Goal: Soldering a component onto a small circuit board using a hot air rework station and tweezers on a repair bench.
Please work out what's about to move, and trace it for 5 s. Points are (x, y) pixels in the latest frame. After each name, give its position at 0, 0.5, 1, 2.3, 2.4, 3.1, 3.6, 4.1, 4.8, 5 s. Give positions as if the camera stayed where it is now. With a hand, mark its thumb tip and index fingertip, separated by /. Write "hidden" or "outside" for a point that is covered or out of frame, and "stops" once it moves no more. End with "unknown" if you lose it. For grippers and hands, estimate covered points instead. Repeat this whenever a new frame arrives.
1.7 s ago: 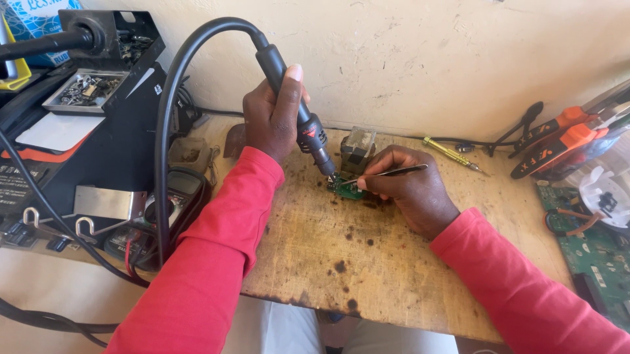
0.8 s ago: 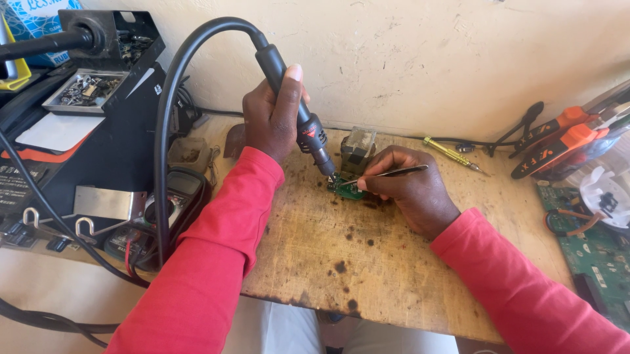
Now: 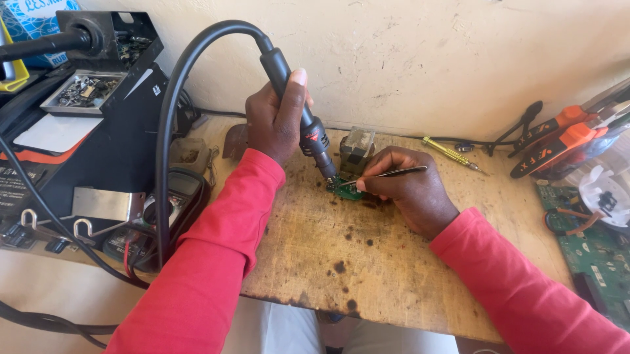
black hot air gun: (301, 115) (302, 115) (301, 115) (263, 91) (262, 89) (246, 80) (241, 78) stops
left hand: (299, 75)/(308, 104) (300, 77)/(310, 105) (300, 78)/(310, 104) (225, 45)/(265, 80) (223, 43)/(262, 78) (199, 40)/(245, 71) (193, 42)/(241, 70) stops

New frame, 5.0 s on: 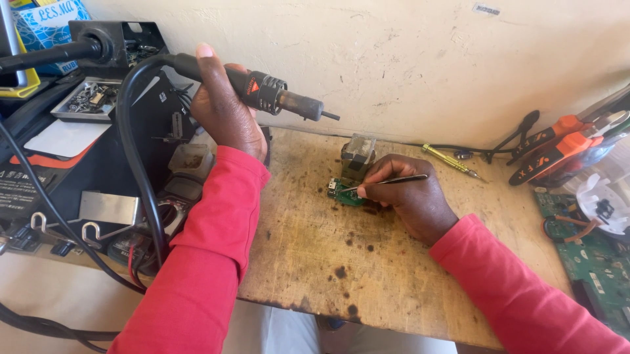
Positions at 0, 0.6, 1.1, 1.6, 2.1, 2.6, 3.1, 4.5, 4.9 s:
black hot air gun: (247, 87) (247, 86) (275, 97) (271, 89) (148, 92) (102, 198) (87, 208) stops
metal tweezers: (385, 181) (398, 170) (431, 82) (251, 41) hidden hidden hidden (390, 132) (398, 138)
small green circuit board: (346, 194) (346, 194) (346, 194) (346, 194) (346, 194) (346, 194) (346, 194) (346, 194) (360, 184)
small metal transformer block: (358, 157) (358, 157) (358, 157) (358, 157) (358, 157) (358, 157) (358, 157) (366, 147) (378, 149)
left hand: (202, 53)/(246, 78) (201, 51)/(247, 79) (233, 56)/(270, 84) (227, 69)/(265, 92) (275, 110)/(289, 110) (278, 110)/(296, 115) (290, 109)/(305, 117) (332, 210)/(335, 175) (348, 208)/(345, 167)
right hand: (358, 192)/(374, 191) (375, 172)/(393, 172) (380, 61)/(365, 60) (273, 93)/(250, 78) (70, 127)/(41, 132) (11, 239)/(9, 242) outside/(19, 258) (357, 158)/(360, 127) (363, 162)/(372, 131)

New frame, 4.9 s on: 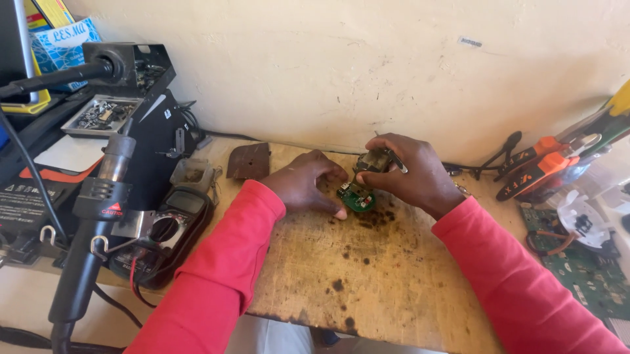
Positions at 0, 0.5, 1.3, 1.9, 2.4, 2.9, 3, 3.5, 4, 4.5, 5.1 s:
metal tweezers: (393, 154) (394, 155) (395, 158) (382, 161) (379, 161) (380, 163) (380, 163) (380, 165) (389, 153) stops
small green circuit board: (357, 198) (356, 196) (345, 196) (341, 187) (343, 203) (347, 207) (348, 207) (347, 209) (352, 189) (349, 190) (347, 192)
left hand: (346, 220)/(343, 181) (348, 216)/(348, 182) (337, 215)/(336, 180) (331, 208)/(344, 170) (321, 216)/(351, 174) (324, 214)/(359, 177) (325, 215)/(359, 177) (326, 217)/(362, 181) (344, 190)/(362, 155) (344, 195)/(365, 153) (339, 203)/(367, 158)
right hand: (360, 176)/(368, 148) (358, 174)/(368, 147) (367, 178)/(377, 151) (349, 169)/(345, 159) (359, 185)/(354, 165) (364, 187)/(361, 168) (364, 188)/(361, 169) (362, 192)/(359, 171) (362, 173)/(364, 153) (365, 172)/(368, 146) (365, 175)/(367, 148)

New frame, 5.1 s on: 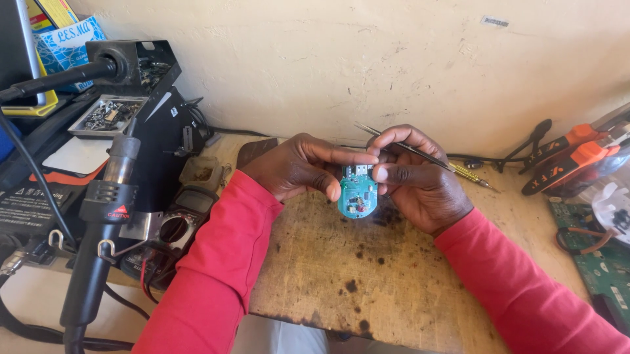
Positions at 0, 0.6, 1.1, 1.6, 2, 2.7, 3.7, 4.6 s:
left hand: (349, 205)/(379, 156) (339, 201)/(370, 161) (342, 197)/(369, 161) (342, 198)/(370, 162) (342, 198)/(370, 162) (341, 199)/(369, 165) (340, 204)/(369, 169) (335, 211)/(366, 173)
right hand: (376, 174)/(379, 145) (375, 178)/(376, 146) (374, 180)/(374, 147) (373, 182)/(372, 148) stops

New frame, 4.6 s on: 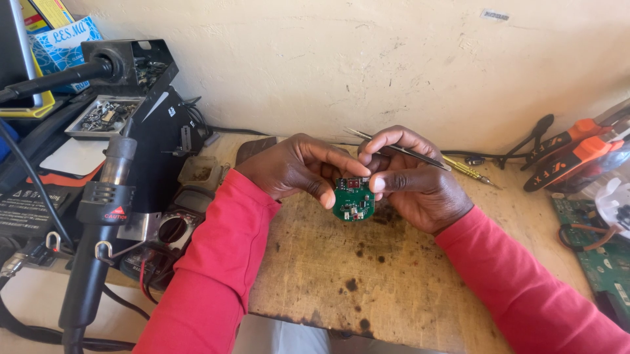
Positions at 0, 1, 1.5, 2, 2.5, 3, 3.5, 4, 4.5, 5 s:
metal tweezers: (399, 148) (406, 143) (405, 143) (411, 141) (403, 147) (400, 153) (394, 157) stops
small green circuit board: (352, 199) (357, 187) (357, 187) (354, 170) (360, 151) (363, 152) stops
left hand: (334, 210)/(364, 171) (341, 208)/(366, 157) (343, 210)/(365, 162) (343, 198)/(356, 149) (351, 172)/(351, 127) (352, 167)/(353, 127) (350, 156)/(353, 130) (347, 154)/(353, 129) stops
right hand: (371, 184)/(368, 149) (370, 174)/(375, 141) (370, 175)/(373, 142) (371, 159)/(377, 136) (348, 175)/(361, 129) (354, 176)/(366, 128) (363, 173)/(363, 128) (361, 173)/(360, 130) stops

